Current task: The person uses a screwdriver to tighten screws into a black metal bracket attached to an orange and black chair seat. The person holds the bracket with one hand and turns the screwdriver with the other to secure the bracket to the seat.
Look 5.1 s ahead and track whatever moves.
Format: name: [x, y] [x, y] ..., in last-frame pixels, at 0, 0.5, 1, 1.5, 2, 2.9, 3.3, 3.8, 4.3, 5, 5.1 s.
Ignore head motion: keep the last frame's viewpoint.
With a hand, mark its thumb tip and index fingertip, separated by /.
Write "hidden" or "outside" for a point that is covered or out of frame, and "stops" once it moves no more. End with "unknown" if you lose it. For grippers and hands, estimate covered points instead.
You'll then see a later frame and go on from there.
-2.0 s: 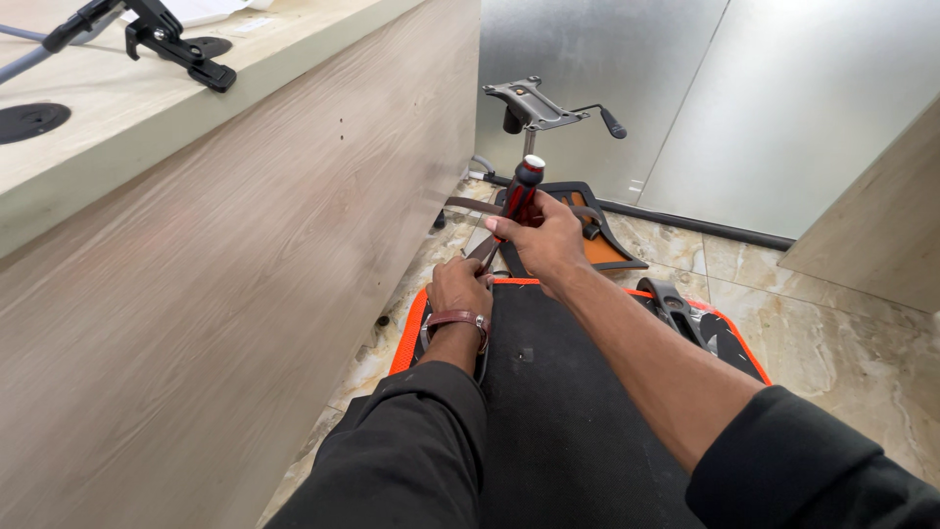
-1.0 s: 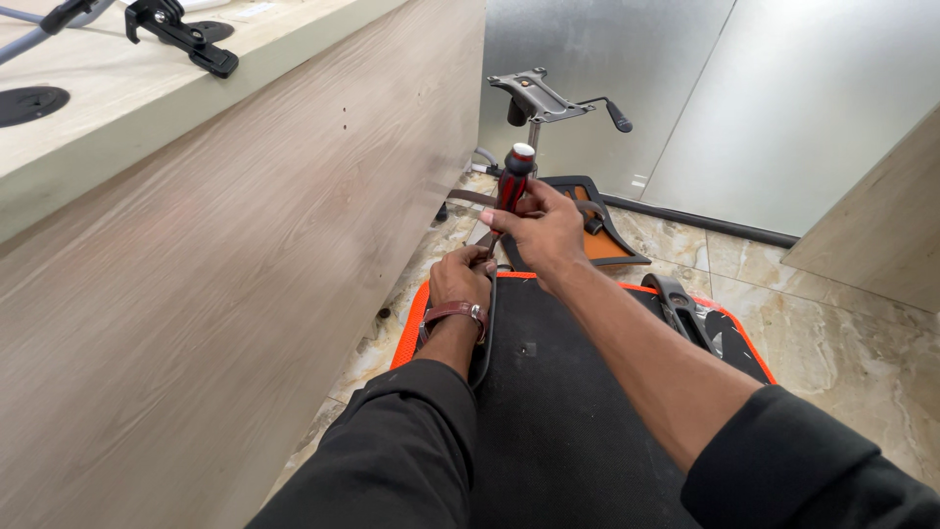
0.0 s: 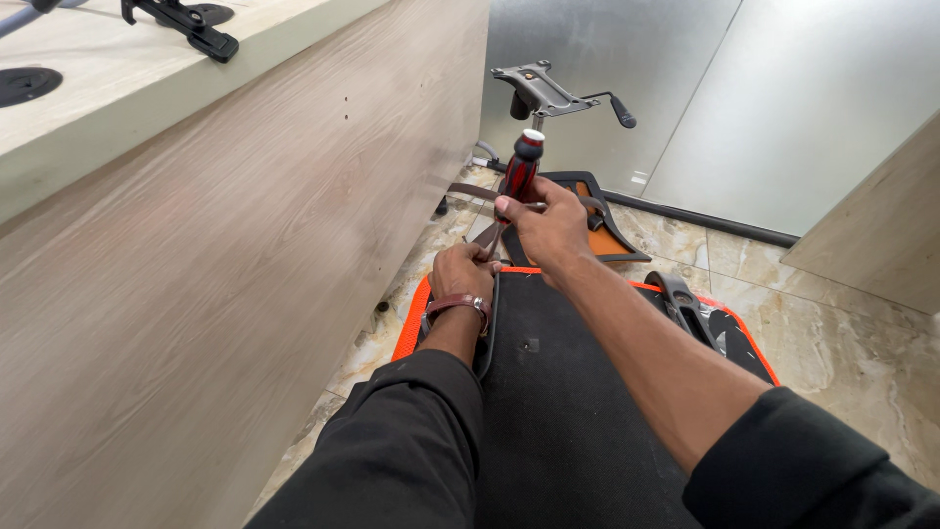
red and black screwdriver: [517, 178] [533, 184] [527, 187] [530, 189] [534, 193] [538, 199] [531, 195] [535, 189] stops
left hand: [498, 264]/[491, 261] [498, 256]/[493, 255] [497, 254]/[497, 251] [499, 250]/[497, 242] [500, 252]/[494, 246] [495, 254]/[495, 247] [497, 257]/[490, 254] [488, 278]/[496, 254] [494, 290]/[485, 259] [492, 291]/[486, 264] [493, 291]/[488, 267]
right hand: [501, 206]/[511, 190] [512, 205]/[522, 190] [514, 211]/[525, 195] [518, 202]/[532, 189] [518, 203]/[522, 181] [513, 215]/[534, 207] [511, 215]/[524, 205] [516, 205]/[531, 196] [514, 209]/[531, 200] [521, 204]/[522, 174] [519, 205]/[526, 185]

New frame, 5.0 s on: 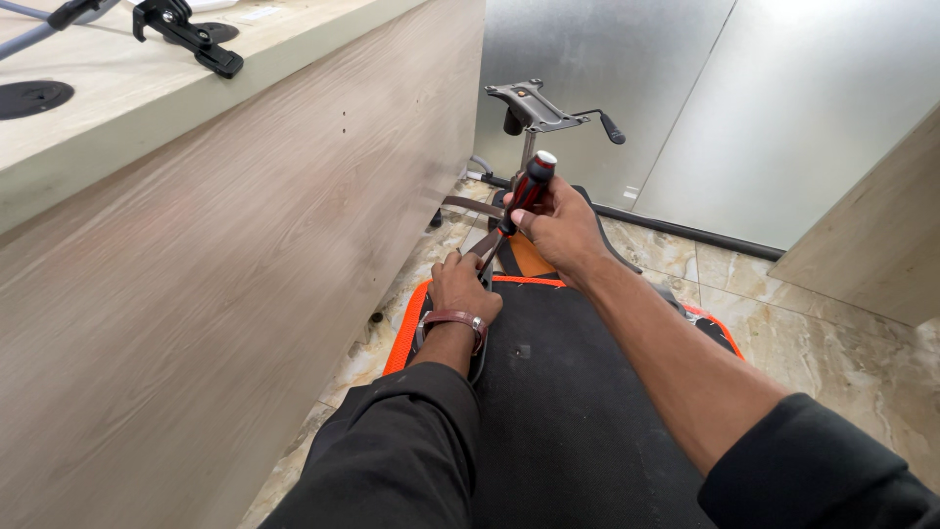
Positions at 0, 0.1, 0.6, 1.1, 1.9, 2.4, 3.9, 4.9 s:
left hand: [485, 298]/[480, 271] [486, 297]/[481, 274] [486, 273]/[483, 272] [500, 295]/[482, 259] [489, 307]/[483, 270] [489, 269]/[484, 269] [496, 273]/[482, 267] [497, 262]/[491, 266]
right hand: [513, 212]/[514, 184] [511, 213]/[518, 194] [510, 203]/[516, 194] [508, 203]/[522, 188] [506, 214]/[527, 198] [514, 204]/[528, 187] [509, 210]/[515, 184] [516, 215]/[515, 192]

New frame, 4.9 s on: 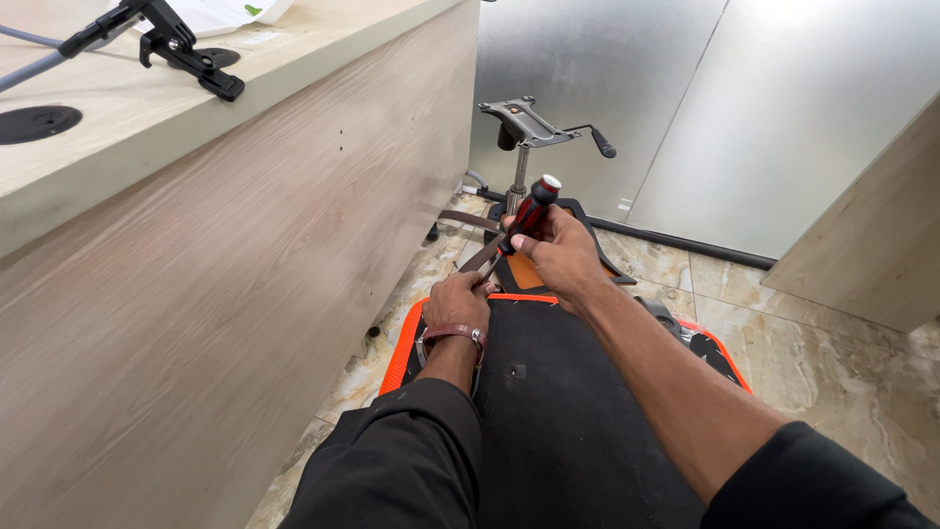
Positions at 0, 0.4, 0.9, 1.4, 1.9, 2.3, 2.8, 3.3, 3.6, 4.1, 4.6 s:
left hand: [492, 281]/[487, 285] [494, 282]/[487, 287] [496, 284]/[482, 288] [496, 287]/[478, 288] [494, 286]/[480, 290] [486, 290]/[477, 289] [486, 285]/[479, 288] [488, 288]/[478, 289] [485, 293]/[474, 288] [488, 291]/[488, 291] [478, 299]/[480, 287]
right hand: [510, 235]/[509, 212] [516, 233]/[514, 216] [513, 231]/[519, 217] [505, 242]/[510, 226] [513, 245]/[521, 230] [507, 241]/[516, 233] [505, 241]/[516, 227] [502, 240]/[511, 226] [502, 238]/[512, 222] [500, 235]/[510, 220] [503, 244]/[518, 217]

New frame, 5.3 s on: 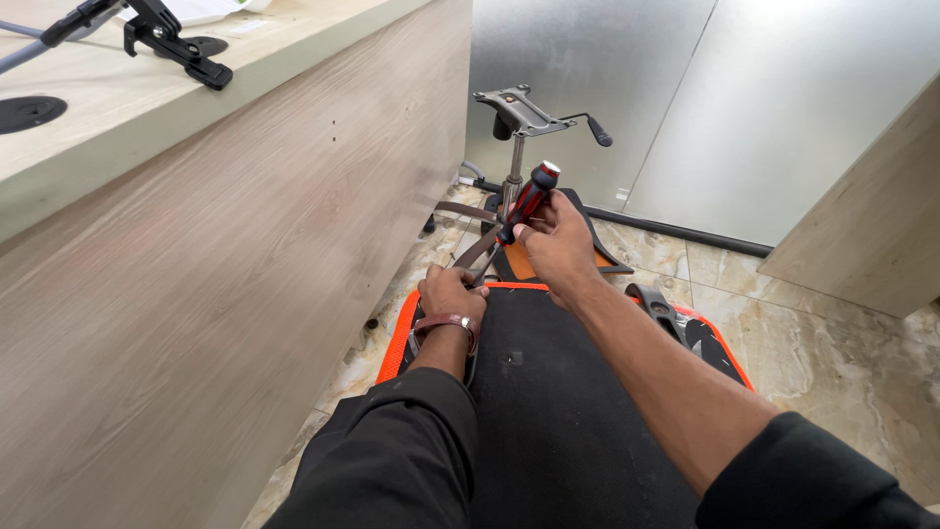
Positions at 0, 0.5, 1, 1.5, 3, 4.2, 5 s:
red and black screwdriver: [523, 206] [567, 212] [599, 267] [602, 287] [672, 337] [656, 336] [654, 337]
left hand: [490, 292]/[474, 286] [489, 283]/[480, 280] [504, 298]/[517, 284] [467, 320]/[479, 300] [522, 324]/[529, 317] [521, 335]/[522, 328] [542, 329]/[530, 325]
right hand: [512, 227]/[520, 194] [544, 218]/[576, 197] [578, 274]/[608, 258] [581, 292]/[613, 279] [653, 345]/[706, 314] [637, 342]/[678, 319] [632, 344]/[668, 323]

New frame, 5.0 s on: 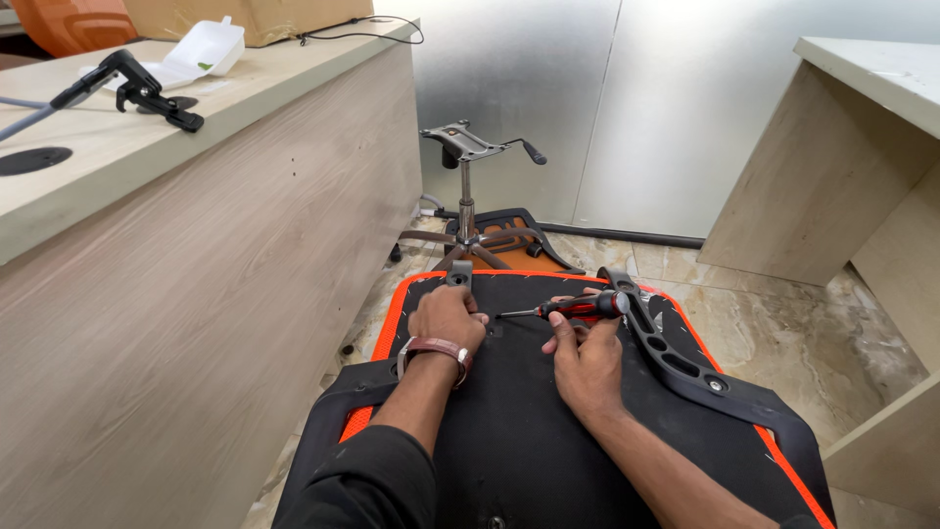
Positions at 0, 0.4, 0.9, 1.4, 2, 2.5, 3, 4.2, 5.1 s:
red and black screwdriver: [573, 306] [564, 283] [551, 264] [541, 254] [531, 236] [524, 236] [512, 228] stops
right hand: [555, 314]/[583, 293] [547, 294]/[568, 290] [534, 276]/[554, 262] [524, 269]/[548, 230] [511, 255]/[532, 227] [492, 254]/[505, 225] [482, 253]/[496, 240] [491, 255]/[495, 224] [479, 263]/[497, 249]

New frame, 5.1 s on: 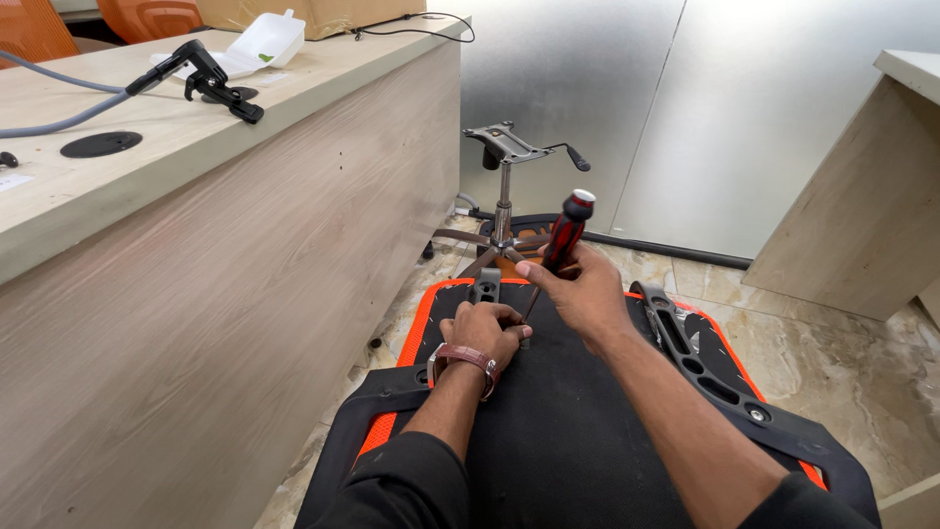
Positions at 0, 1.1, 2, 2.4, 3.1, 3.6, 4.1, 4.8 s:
right hand: [526, 274]/[545, 260] [535, 268]/[545, 239] [530, 274]/[547, 256] [530, 280]/[550, 265] [527, 270]/[539, 267] [531, 283]/[545, 263] [525, 265]/[543, 266] [536, 262]/[548, 241]

